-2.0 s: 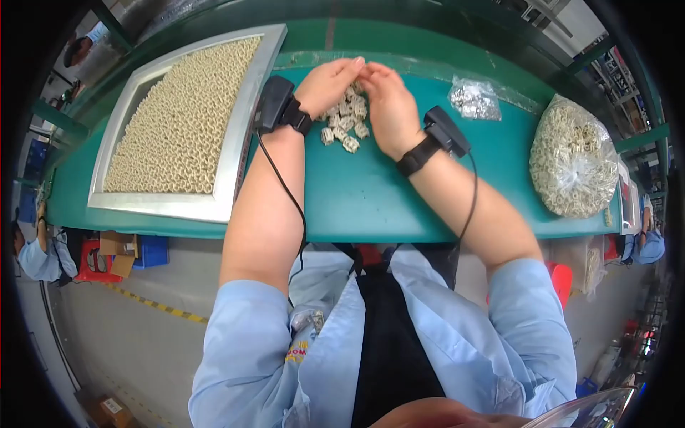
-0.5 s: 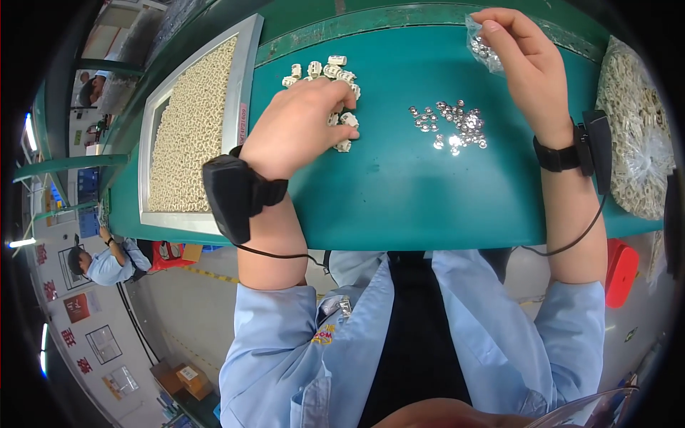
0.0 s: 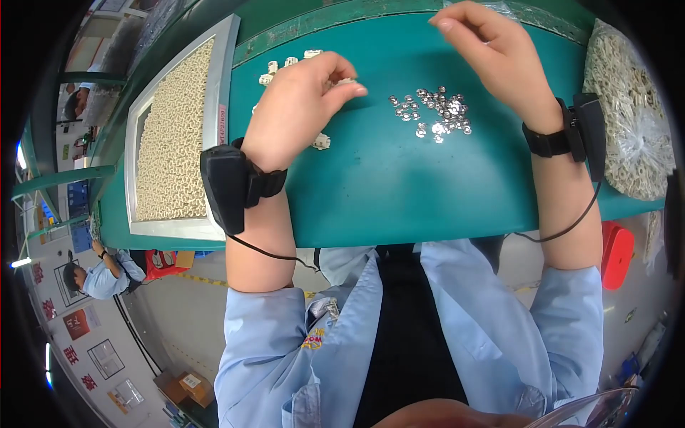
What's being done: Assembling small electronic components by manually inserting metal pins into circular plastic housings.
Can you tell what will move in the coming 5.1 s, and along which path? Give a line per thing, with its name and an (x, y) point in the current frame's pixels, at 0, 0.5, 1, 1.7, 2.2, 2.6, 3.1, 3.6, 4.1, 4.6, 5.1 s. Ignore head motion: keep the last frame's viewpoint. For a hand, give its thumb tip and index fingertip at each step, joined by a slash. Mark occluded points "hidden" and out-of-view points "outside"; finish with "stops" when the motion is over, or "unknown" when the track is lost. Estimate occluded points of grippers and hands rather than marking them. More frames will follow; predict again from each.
cream plastic housing: (346, 83) (391, 67) (393, 71) (405, 80) stops
small round metal pin: hidden hidden hidden (432, 75) (428, 73) (430, 74) (430, 80) (431, 82) (429, 84) (427, 86) (425, 87)
left hand: (354, 96)/(342, 87) (393, 70)/(396, 58) (399, 77)/(399, 62) (411, 87)/(412, 70) stops
right hand: (453, 24)/(454, 28) (456, 60)/(451, 47) (434, 92)/(443, 82) (437, 75)/(428, 66) (435, 72)/(421, 67) (434, 74)/(432, 73) (436, 77)/(434, 77) (436, 75)/(430, 81) (436, 81)/(432, 81) stops

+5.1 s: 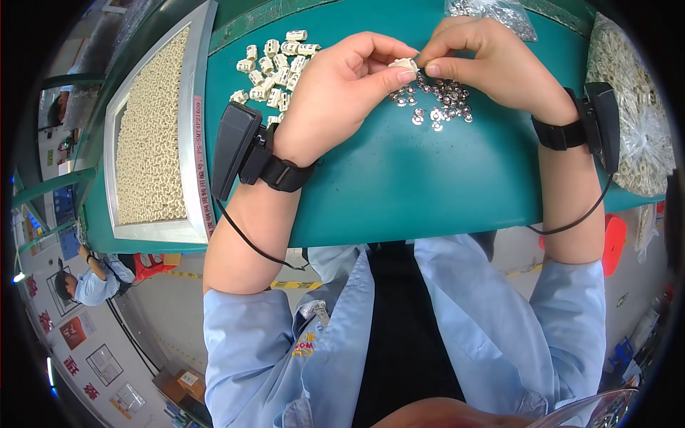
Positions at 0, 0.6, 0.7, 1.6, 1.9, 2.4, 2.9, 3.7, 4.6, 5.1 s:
cream plastic housing: (403, 65) (403, 65) (402, 64) (405, 54) (407, 60) (408, 62) (409, 59) (405, 55) (398, 51) (402, 57)
small round metal pin: (422, 70) (425, 58) (421, 58) (423, 46) (419, 53) (419, 57) (421, 50) (426, 43) (410, 46) (419, 58)
right hand: (432, 68)/(430, 66) (430, 56)/(418, 50) (436, 62)/(422, 51) (435, 45)/(422, 42) (430, 54)/(425, 55) (434, 58)/(430, 58) (438, 52)/(431, 53) (436, 39)/(425, 38) (422, 45)/(410, 44) (407, 61)/(400, 50)

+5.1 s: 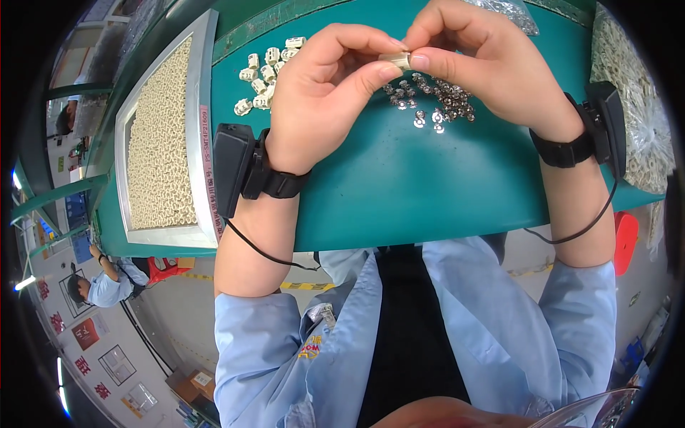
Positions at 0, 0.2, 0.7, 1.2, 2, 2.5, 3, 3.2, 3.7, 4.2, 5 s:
cream plastic housing: (395, 61) (397, 68) (399, 72) (392, 62) (394, 74) (372, 41) (337, 19) (268, 56) (115, 196) (129, 209) (137, 204)
small round metal pin: (410, 61) (412, 68) (413, 72) (400, 64) (397, 76) (373, 38) hidden hidden hidden hidden hidden
left hand: (392, 72)/(392, 42) (394, 79)/(397, 49) (395, 85)/(401, 47) (383, 73)/(385, 30) (379, 80)/(379, 16) (376, 59)/(376, 18) (342, 27)/(329, 8) (274, 59)/(259, 42) (109, 188)/(107, 185) (126, 208)/(122, 208) (134, 204)/(134, 203)
right hand: (398, 66)/(390, 54) (415, 68)/(417, 61) (416, 68)/(414, 63) (419, 61)/(409, 48) (405, 87)/(387, 54) (429, 38)/(423, 17) (413, 21)/(406, 9) (409, 24)/(403, 15) (424, 17)/(417, 14) (441, 8)/(433, 8) (448, 9)/(440, 9)

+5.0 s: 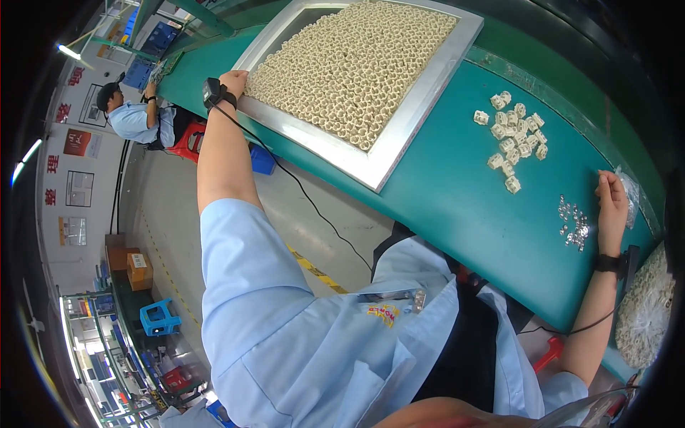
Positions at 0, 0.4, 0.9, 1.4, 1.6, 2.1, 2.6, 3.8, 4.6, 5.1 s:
cream plastic housing: (513, 185) (513, 185) (510, 183) (564, 181) (579, 171) (581, 174) (580, 176) (585, 198) (590, 198) (594, 207)
small round metal pin: hidden hidden hidden hidden hidden (560, 225) (570, 221) (592, 196) (596, 202) (600, 211)
left hand: (246, 74)/(245, 74) (247, 53)/(248, 49) (498, 180)/(507, 170) (559, 188)/(556, 174) (576, 180)/(573, 166) (574, 185)/(581, 174) (576, 186)/(578, 174) (580, 198)/(584, 189) (581, 199)/(584, 188) (582, 201)/(584, 194)
right hand: (603, 178)/(598, 172) (598, 174)/(595, 168) (594, 170)/(590, 164) (589, 174)/(585, 166) (587, 178)/(584, 169) (565, 227)/(567, 218) (572, 225)/(576, 223) (596, 201)/(594, 193) (597, 213)/(598, 206) (602, 224)/(604, 218)

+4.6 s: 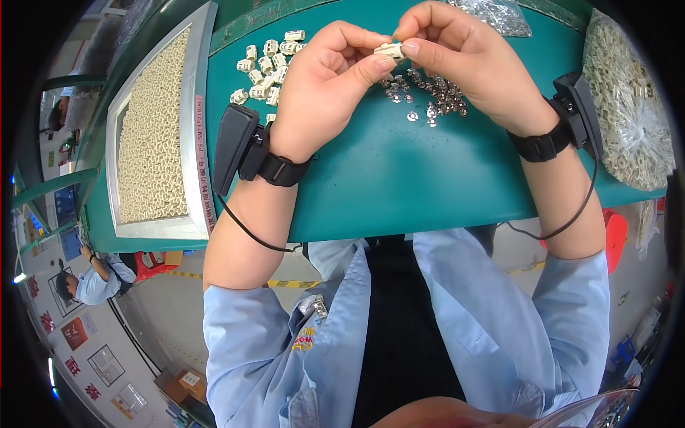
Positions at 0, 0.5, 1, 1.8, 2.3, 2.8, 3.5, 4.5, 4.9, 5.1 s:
cream plastic housing: (390, 51) (392, 58) (388, 57) (389, 58) (390, 65) (390, 64) (395, 61) (385, 49) stops
small round metal pin: (401, 47) (401, 54) (402, 54) (404, 56) (402, 64) (404, 65) (412, 62) (399, 45) stops
left hand: (391, 62)/(389, 46) (387, 64)/(391, 53) (387, 67)/(384, 49) (384, 68)/(379, 48) (382, 72)/(386, 57) (387, 75)/(391, 57) (390, 72)/(389, 49) (382, 62)/(376, 39) (375, 58)/(377, 42) (374, 57)/(376, 41)
right hand: (419, 57)/(411, 48) (428, 66)/(418, 57) (415, 57)/(402, 51) (425, 65)/(413, 56) (411, 61)/(393, 53) (410, 60)/(393, 50) (434, 82)/(408, 57) (414, 45)/(414, 34) (416, 47)/(426, 41) (418, 50)/(426, 50)

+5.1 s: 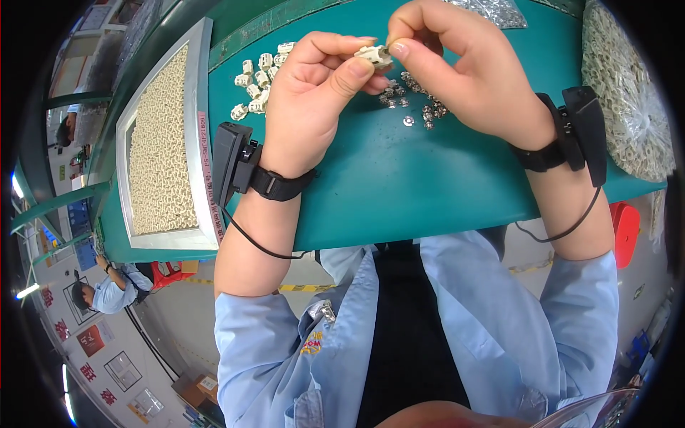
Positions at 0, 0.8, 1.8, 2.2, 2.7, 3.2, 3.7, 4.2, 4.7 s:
left hand: (363, 65)/(365, 47) (368, 69)/(363, 49) (379, 81)/(370, 66) (372, 68)/(365, 48) (357, 60)/(362, 40) (341, 48)/(367, 40) (355, 55)/(362, 44) (343, 48)/(358, 40) (344, 49)/(363, 41)
right hand: (405, 53)/(414, 53) (394, 52)/(391, 52) (396, 62)/(391, 63) (396, 57)/(398, 56) (410, 44)/(401, 42) (401, 51)/(386, 43) (392, 56)/(386, 52) (404, 44)/(393, 42) (418, 55)/(401, 47)

